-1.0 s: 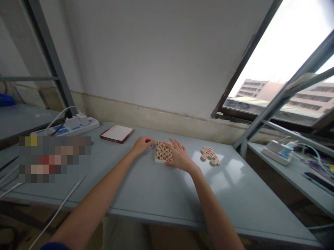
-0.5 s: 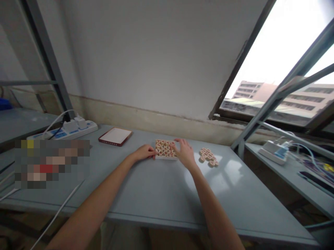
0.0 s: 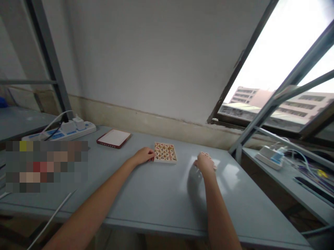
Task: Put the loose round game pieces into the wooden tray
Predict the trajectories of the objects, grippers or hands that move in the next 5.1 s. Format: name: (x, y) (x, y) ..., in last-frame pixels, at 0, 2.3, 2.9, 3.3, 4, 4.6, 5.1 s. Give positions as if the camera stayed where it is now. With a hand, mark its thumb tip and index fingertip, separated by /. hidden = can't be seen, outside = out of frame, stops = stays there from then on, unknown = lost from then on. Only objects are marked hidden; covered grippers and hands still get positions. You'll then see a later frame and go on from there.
round wooden game piece: hidden hidden (185, 153) (172, 150) (172, 153) hidden hidden

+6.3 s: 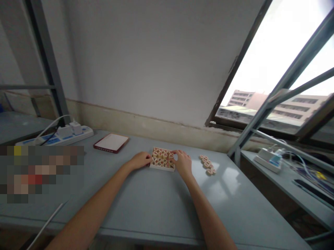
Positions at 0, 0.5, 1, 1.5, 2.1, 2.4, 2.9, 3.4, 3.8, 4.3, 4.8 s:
round wooden game piece: hidden hidden hidden (186, 155) (160, 159) (161, 158) hidden hidden hidden hidden hidden
right hand: (172, 157)/(172, 153) (188, 153)/(188, 149) (192, 159)/(190, 158) (189, 157)/(186, 154) (160, 159)/(158, 151) (160, 157)/(162, 158) (160, 158)/(160, 159) (159, 160)/(158, 160) (160, 160)/(158, 159) (174, 154)/(173, 148) (199, 160)/(198, 155)

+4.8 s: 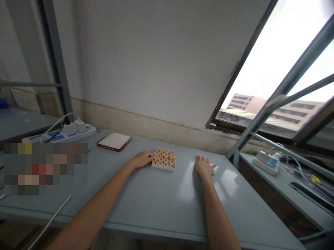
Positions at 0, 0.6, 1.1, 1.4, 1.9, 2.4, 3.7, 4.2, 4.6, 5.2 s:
round wooden game piece: (198, 159) (174, 153) (168, 158) hidden hidden hidden hidden hidden hidden hidden
round wooden game piece: hidden hidden hidden hidden hidden (186, 160) (173, 156) (170, 158) hidden hidden
right hand: (200, 161)/(198, 156) (175, 155)/(174, 151) (166, 160)/(167, 160) (166, 161)/(165, 160) (189, 154)/(188, 150) (188, 158)/(186, 160) (171, 155)/(171, 157) (170, 158)/(171, 161) (205, 163)/(204, 163) (190, 159)/(192, 160)

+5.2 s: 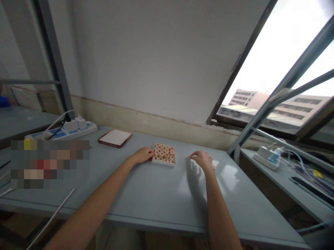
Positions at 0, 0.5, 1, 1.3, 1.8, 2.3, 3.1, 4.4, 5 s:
round wooden game piece: (190, 158) (174, 155) hidden hidden hidden hidden hidden hidden hidden
round wooden game piece: hidden hidden hidden hidden (167, 151) (160, 156) hidden hidden hidden
round wooden game piece: hidden hidden hidden hidden hidden hidden hidden (163, 157) (170, 156)
right hand: (191, 155)/(192, 156) (173, 158)/(175, 154) (195, 153)/(194, 148) (207, 161)/(206, 161) (167, 151)/(167, 149) (158, 158)/(159, 153) (176, 147)/(175, 149) (163, 160)/(161, 154) (169, 154)/(170, 155)

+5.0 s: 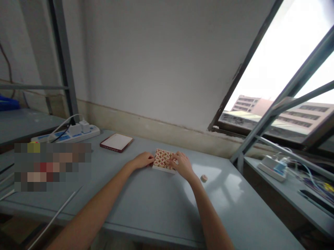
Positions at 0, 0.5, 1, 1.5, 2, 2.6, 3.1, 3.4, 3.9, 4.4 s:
round wooden game piece: hidden (179, 166) (171, 163) (171, 163) (171, 164) hidden hidden hidden hidden hidden
round wooden game piece: (204, 178) (204, 178) (204, 178) (204, 178) (204, 178) (197, 181) (192, 183) (184, 172) (173, 166) (173, 167)
right hand: (170, 160)/(171, 162) (179, 167)/(181, 166) (170, 167)/(171, 161) (169, 168)/(169, 163) (169, 163)/(171, 167) (192, 172)/(194, 172) (190, 181)/(193, 182) (182, 170)/(183, 165) (175, 168)/(172, 163) (175, 168)/(173, 165)

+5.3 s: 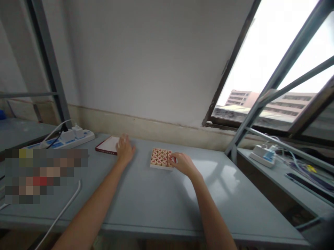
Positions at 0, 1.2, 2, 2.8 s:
red and yellow box lid with white inside: (110, 145) (157, 137) (165, 153) (165, 156)
left hand: (133, 145)/(128, 137) (144, 140)/(145, 141) (155, 145)/(157, 149) (154, 150)/(152, 156)
right hand: (170, 160)/(170, 161) (176, 148)/(186, 136) (173, 151)/(178, 145) (172, 152)/(175, 144)

